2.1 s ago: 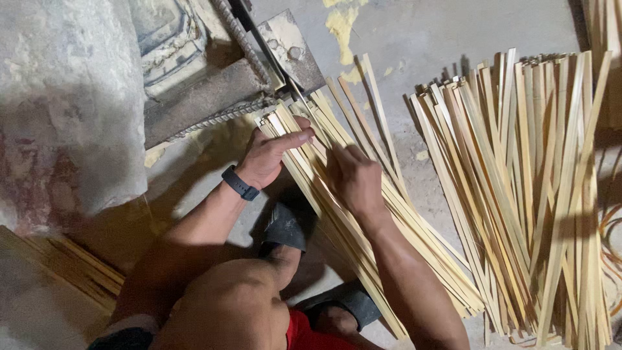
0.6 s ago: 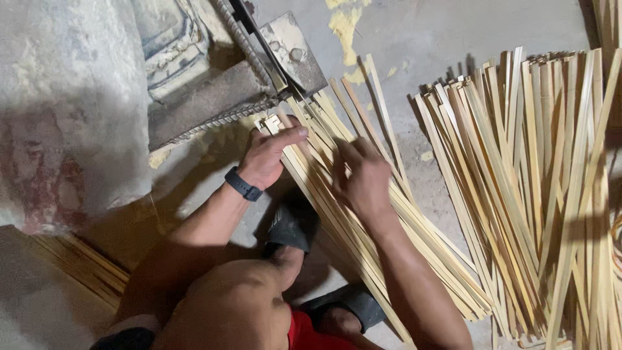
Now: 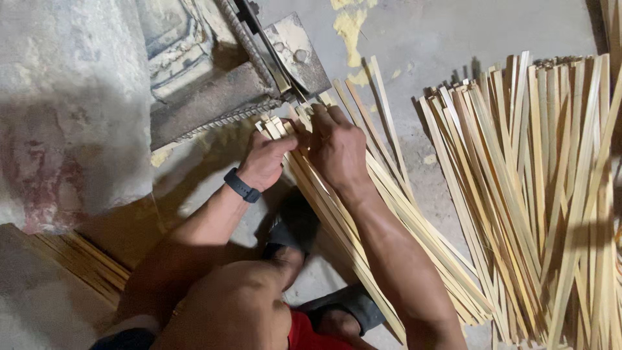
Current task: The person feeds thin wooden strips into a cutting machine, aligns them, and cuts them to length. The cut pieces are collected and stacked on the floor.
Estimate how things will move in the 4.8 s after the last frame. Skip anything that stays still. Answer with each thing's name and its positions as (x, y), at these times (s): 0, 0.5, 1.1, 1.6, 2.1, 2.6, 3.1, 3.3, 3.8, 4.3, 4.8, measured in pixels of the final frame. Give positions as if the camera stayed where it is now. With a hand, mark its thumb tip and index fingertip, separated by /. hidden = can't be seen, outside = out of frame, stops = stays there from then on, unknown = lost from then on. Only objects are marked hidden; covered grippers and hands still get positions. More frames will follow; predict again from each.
left hand: (297, 138)/(300, 128) (310, 138)/(312, 132) (307, 139)/(312, 132) (297, 138)/(302, 127) (304, 144)/(307, 127) (308, 141)/(315, 131) (298, 134)/(300, 123) (299, 134)/(298, 122) (301, 132)/(303, 121) (317, 129)/(313, 130) (302, 132)/(302, 128)
right hand: (309, 125)/(313, 106) (334, 159)/(333, 143) (342, 173)/(344, 153) (311, 131)/(312, 112) (323, 144)/(326, 128) (338, 174)/(340, 155) (307, 127)/(313, 103) (336, 147)/(330, 128) (319, 131)/(316, 117) (328, 173)/(337, 153) (324, 140)/(322, 123)

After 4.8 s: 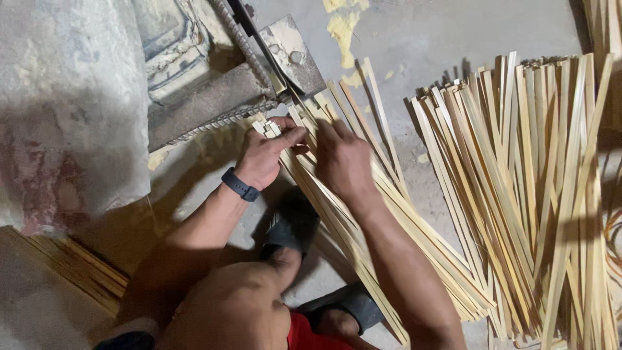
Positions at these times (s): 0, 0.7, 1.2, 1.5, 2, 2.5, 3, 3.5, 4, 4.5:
bundle of thin wooden strips: (330, 222) (330, 217) (331, 216) (331, 215) (333, 215) (329, 212) (329, 208) (327, 211) (330, 206) (323, 203)
right hand: (320, 140)/(317, 124) (303, 140)/(308, 112) (333, 168)/(335, 151) (310, 127)/(311, 132) (334, 168)/(331, 151) (318, 143)/(320, 130) (327, 171)/(326, 166) (320, 135)/(320, 128) (340, 170)/(344, 152) (294, 147)/(310, 118)

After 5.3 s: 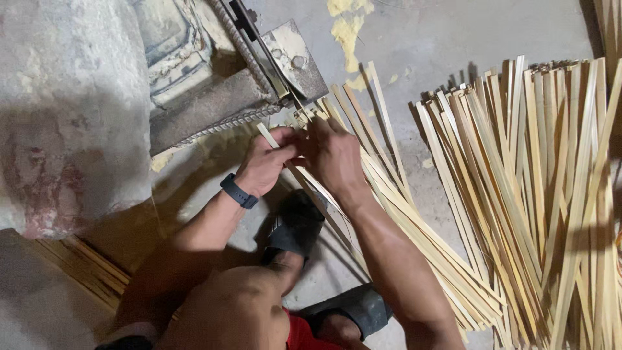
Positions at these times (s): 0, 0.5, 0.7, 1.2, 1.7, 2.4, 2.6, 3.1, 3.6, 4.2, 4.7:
bundle of thin wooden strips: (323, 202) (326, 207) (326, 203) (343, 203) hidden hidden hidden hidden hidden hidden hidden
thick bundle of wooden strips: hidden hidden hidden hidden hidden (484, 191) (479, 191) (493, 198) (539, 195) (521, 204) (617, 247)
left hand: (297, 147)/(304, 135) (309, 137)/(312, 135) (299, 159)/(301, 140) (313, 140)/(312, 138) (297, 128)/(302, 136) (307, 159)/(304, 166) (350, 184)/(344, 183) (447, 177)/(423, 144) (488, 161)/(480, 163) (507, 176)/(512, 163) (477, 185)/(524, 180)
right hand: (297, 146)/(308, 135) (338, 165)/(337, 149) (321, 143)/(319, 129) (329, 185)/(337, 160) (311, 156)/(313, 120) (430, 193)/(500, 176) (441, 190)/(478, 182) (455, 194)/(492, 191) (521, 217)/(522, 202) (494, 205)/(521, 214) (586, 227)/(607, 219)

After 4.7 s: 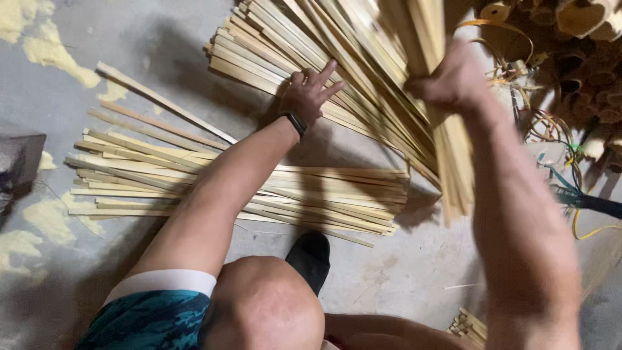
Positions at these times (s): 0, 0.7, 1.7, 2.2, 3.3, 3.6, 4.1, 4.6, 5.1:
thick bundle of wooden strips: (437, 83) (344, 139) (248, 249) (214, 282) (202, 251) (193, 256) (215, 236) (221, 235) (200, 246)
left hand: (324, 101)/(352, 71) (297, 119)/(317, 90) (169, 207)/(171, 198) (128, 246)/(135, 199) (119, 208)/(131, 194) (104, 207)/(116, 188) (123, 195)/(133, 186) (125, 190)/(137, 178) (108, 192)/(123, 183)
right hand: (408, 83)/(420, 63) (343, 161)/(351, 136) (326, 141)/(323, 153) (220, 190)/(200, 176) (189, 211)/(188, 203) (176, 212)/(169, 207) (187, 192)/(175, 184) (102, 179)/(112, 174) (169, 178)/(158, 175)

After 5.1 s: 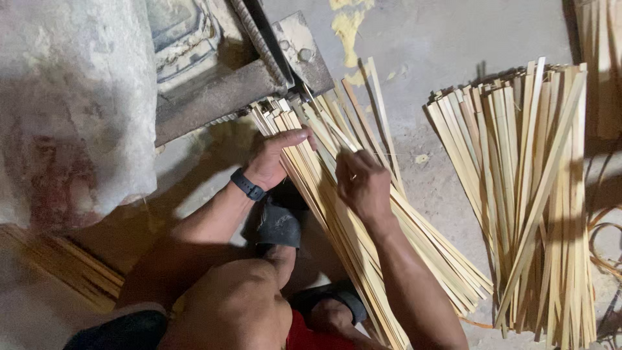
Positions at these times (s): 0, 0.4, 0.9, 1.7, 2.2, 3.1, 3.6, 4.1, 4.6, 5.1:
right hand: (342, 154)/(337, 146) (321, 129)/(319, 117) (338, 161)/(334, 151) (329, 167)/(329, 154) (330, 142)/(325, 127) (334, 137)/(332, 132) (313, 138)/(314, 117) (326, 137)/(325, 126) (336, 165)/(333, 166) (366, 158)/(364, 149)

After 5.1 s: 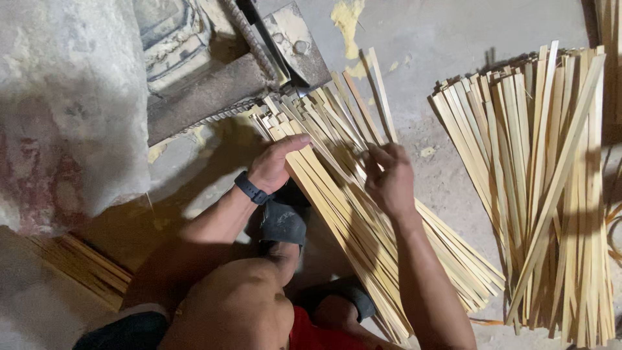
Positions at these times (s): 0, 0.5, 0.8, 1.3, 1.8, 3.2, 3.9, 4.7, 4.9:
left hand: (301, 140)/(311, 139) (303, 143)/(310, 138) (303, 143)/(307, 134) (303, 138)/(303, 129) (289, 140)/(297, 130) (299, 144)/(302, 141) (297, 141)/(305, 124) (307, 138)/(311, 132) (306, 138)/(306, 129)
right hand: (369, 153)/(367, 143) (342, 174)/(344, 186) (354, 154)/(351, 174) (336, 155)/(334, 145) (299, 137)/(307, 116) (323, 138)/(321, 126) (339, 156)/(338, 142) (337, 169)/(336, 161) (337, 171)/(337, 163)

